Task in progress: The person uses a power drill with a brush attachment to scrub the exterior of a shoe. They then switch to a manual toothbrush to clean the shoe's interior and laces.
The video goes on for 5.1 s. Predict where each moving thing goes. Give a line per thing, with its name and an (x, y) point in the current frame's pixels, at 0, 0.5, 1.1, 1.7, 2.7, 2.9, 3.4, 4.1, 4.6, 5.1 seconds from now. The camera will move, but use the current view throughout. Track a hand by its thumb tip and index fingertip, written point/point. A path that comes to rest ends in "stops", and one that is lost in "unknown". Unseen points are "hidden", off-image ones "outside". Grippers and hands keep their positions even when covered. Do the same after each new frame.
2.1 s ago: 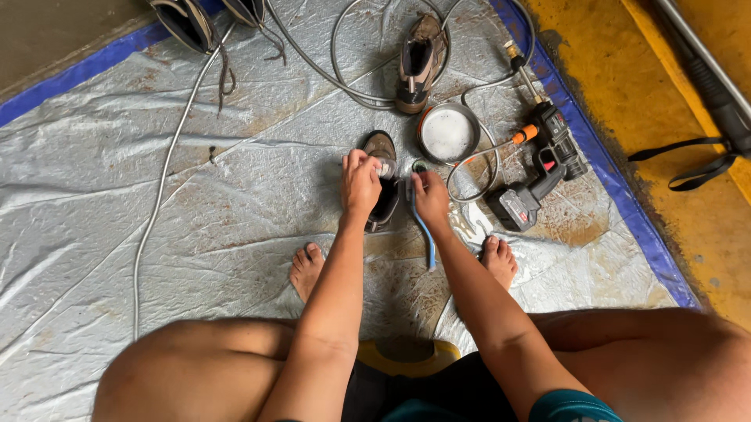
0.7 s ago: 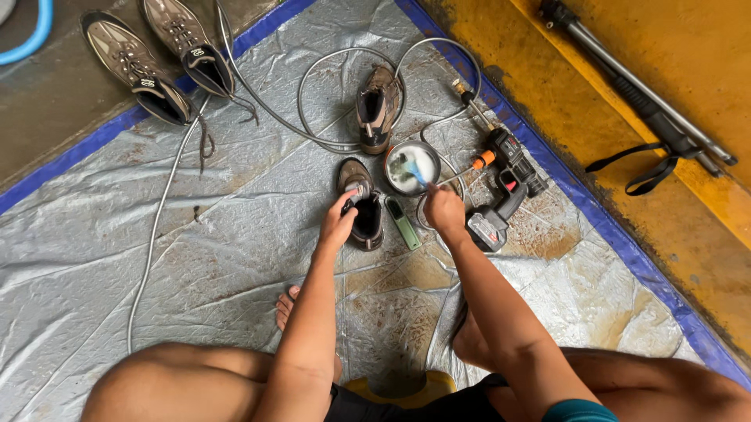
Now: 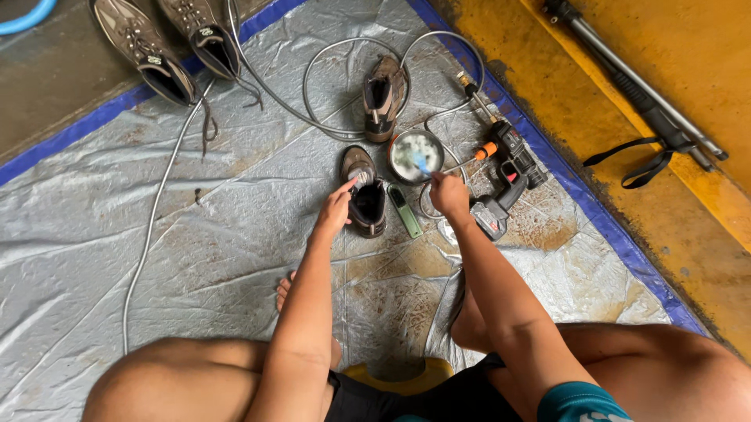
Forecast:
blue scrub brush: (427, 171) (393, 173) (378, 191) (376, 194) (375, 199) (375, 198) (379, 194) (375, 194) (375, 198) (374, 201)
brown hiking shoe without laces: (365, 191) (369, 194) (373, 194) (369, 200) (363, 203) (363, 202) (365, 203) (363, 202) stops
left hand: (349, 198)/(357, 181) (361, 196)/(361, 180) (373, 186)/(363, 177) (359, 181)/(359, 184) (356, 192)/(349, 182) (357, 192)/(350, 182) (357, 195)/(348, 185) stops
right hand: (433, 181)/(429, 178) (417, 187)/(406, 178) (387, 211)/(385, 199) (389, 213)/(382, 200) (387, 217)/(378, 204) (387, 215)/(378, 205) (391, 211)/(383, 200) (389, 211)/(380, 201) (389, 216)/(380, 204) (387, 220)/(378, 209)

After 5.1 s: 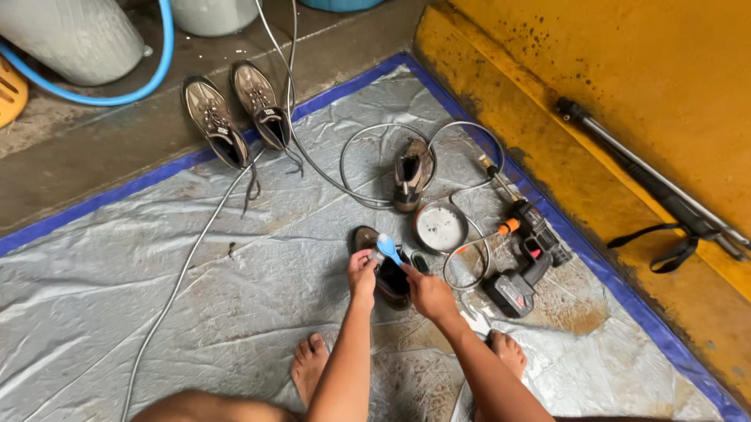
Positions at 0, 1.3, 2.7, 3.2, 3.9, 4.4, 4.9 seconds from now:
blue scrub brush: (399, 260) (396, 255) (449, 239) (398, 269) (394, 258) stops
left hand: (377, 258)/(369, 247) (378, 256)/(370, 247) (385, 248)/(374, 247) (377, 241)/(367, 242) (378, 243)/(373, 243) (376, 244)/(375, 244) (374, 254)/(369, 245)
right hand: (411, 280)/(402, 269) (409, 273)/(399, 263) (459, 252)/(454, 247) (405, 290)/(400, 276) (405, 277)/(399, 265) stops

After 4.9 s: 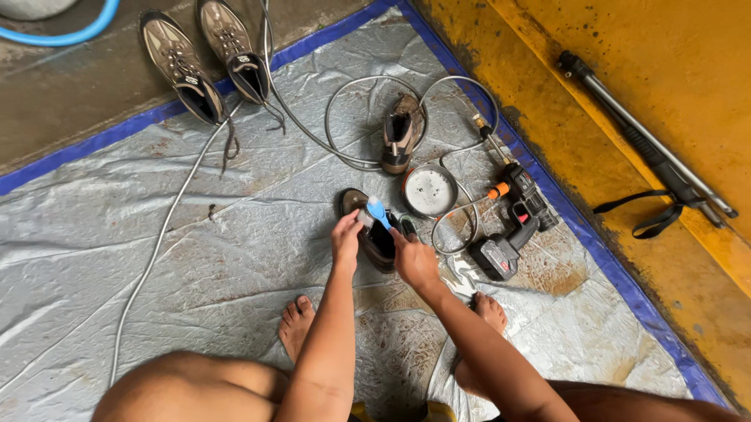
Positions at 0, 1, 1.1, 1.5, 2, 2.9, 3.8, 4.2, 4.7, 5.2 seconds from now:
blue scrub brush: (386, 224) (380, 221) (377, 224) (378, 223) (382, 227) (393, 238) (379, 231) (434, 200) (434, 199) (408, 232)
left hand: (364, 218)/(359, 208) (358, 218)/(349, 208) (359, 218)/(347, 207) (359, 218)/(348, 206) (357, 218)/(348, 214) (357, 219)/(360, 210) (366, 233)/(358, 207) (372, 241)/(366, 232) (377, 234)/(373, 226) (370, 226)/(362, 223)
right hand: (398, 243)/(391, 232) (392, 239)/(383, 230) (392, 238)/(382, 230) (395, 234)/(386, 229) (399, 242)/(387, 234) (409, 250)/(401, 243) (392, 253)/(380, 240) (437, 216)/(435, 206) (438, 213)/(436, 211) (430, 239)/(423, 237)

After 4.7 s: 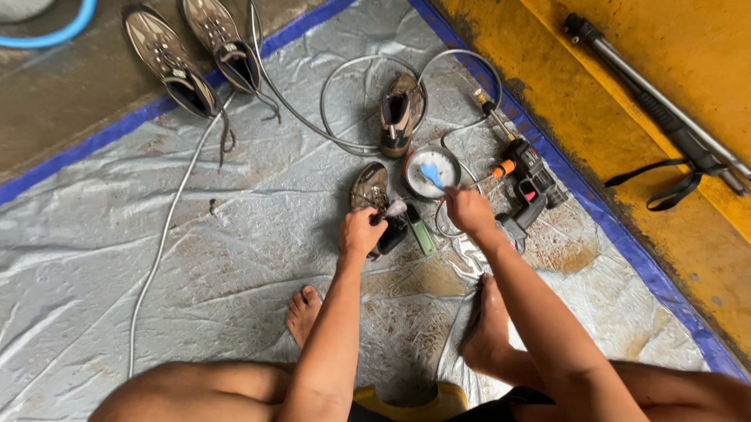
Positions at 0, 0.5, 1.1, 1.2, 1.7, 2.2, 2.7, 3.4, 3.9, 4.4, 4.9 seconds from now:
blue scrub brush: (440, 184) (414, 221) (414, 237) (417, 228) (415, 242) (419, 237) (418, 228) (375, 236) (376, 245) (370, 245) (369, 244)
left hand: (383, 224)/(378, 215) (375, 216)/(366, 213) (398, 222)/(386, 218) (396, 222)/(385, 218) (392, 219)/(383, 218) (385, 215)/(378, 216) (383, 213)/(376, 215) (351, 210)/(361, 219) (355, 211)/(362, 215) stops
right hand: (444, 198)/(442, 197) (436, 227)/(430, 225) (436, 247)/(433, 248) (439, 240)/(434, 241) (432, 247)/(426, 245) (440, 244)/(436, 242) (438, 241)/(435, 240) (392, 252)/(384, 241) (388, 268)/(380, 256) (378, 270)/(371, 257) (373, 269)/(365, 256)

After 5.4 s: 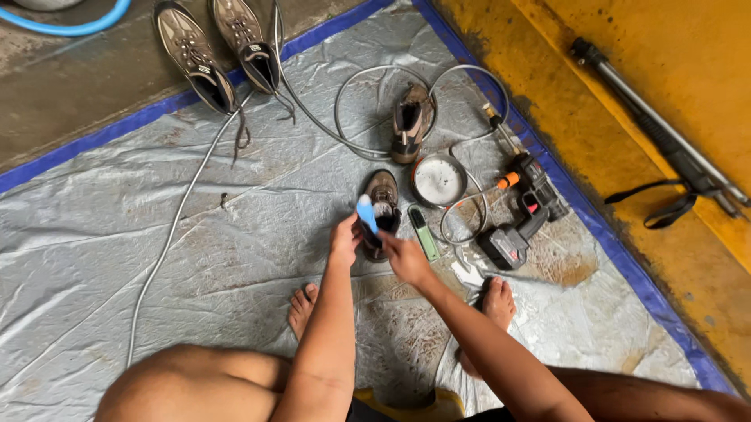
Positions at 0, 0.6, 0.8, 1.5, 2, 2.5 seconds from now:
blue scrub brush: (374, 229) (386, 250) (393, 244) (424, 237) (424, 237) (411, 226)
left hand: (361, 212)/(362, 217) (363, 207)/(364, 214) (368, 209)/(367, 215) (397, 217)/(394, 207) (395, 215)/(390, 209) (375, 214)/(369, 205)
right hand: (388, 251)/(377, 237) (405, 269)/(393, 261) (412, 258)/(399, 252) (437, 237)/(442, 240) (450, 241)/(452, 248) (436, 230)/(434, 236)

